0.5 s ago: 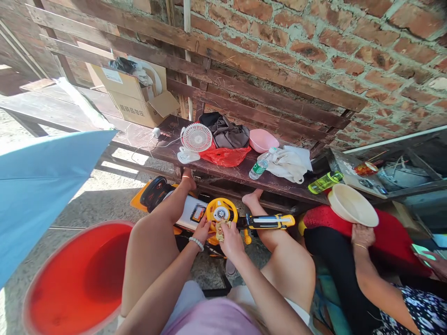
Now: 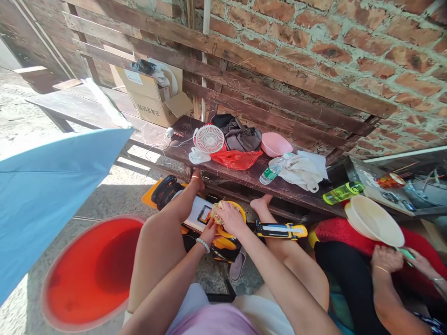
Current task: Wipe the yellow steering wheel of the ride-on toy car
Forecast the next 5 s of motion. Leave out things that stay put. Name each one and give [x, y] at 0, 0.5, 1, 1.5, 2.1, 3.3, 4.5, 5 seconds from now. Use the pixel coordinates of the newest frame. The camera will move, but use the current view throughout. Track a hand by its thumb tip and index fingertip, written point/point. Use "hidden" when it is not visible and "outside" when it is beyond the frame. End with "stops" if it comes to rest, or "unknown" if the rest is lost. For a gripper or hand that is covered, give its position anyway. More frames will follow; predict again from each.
small yellowish cleaning cloth: [218, 213] [235, 206] [218, 238] [232, 225] [236, 201] [227, 237] [238, 213] [217, 231]
right hand: [223, 219]/[215, 211] [238, 216]/[234, 208] [220, 248]/[221, 235] [239, 229]/[236, 222] [237, 210]/[236, 200] [232, 245]/[227, 235] [237, 225]/[239, 216] [222, 239]/[219, 232]

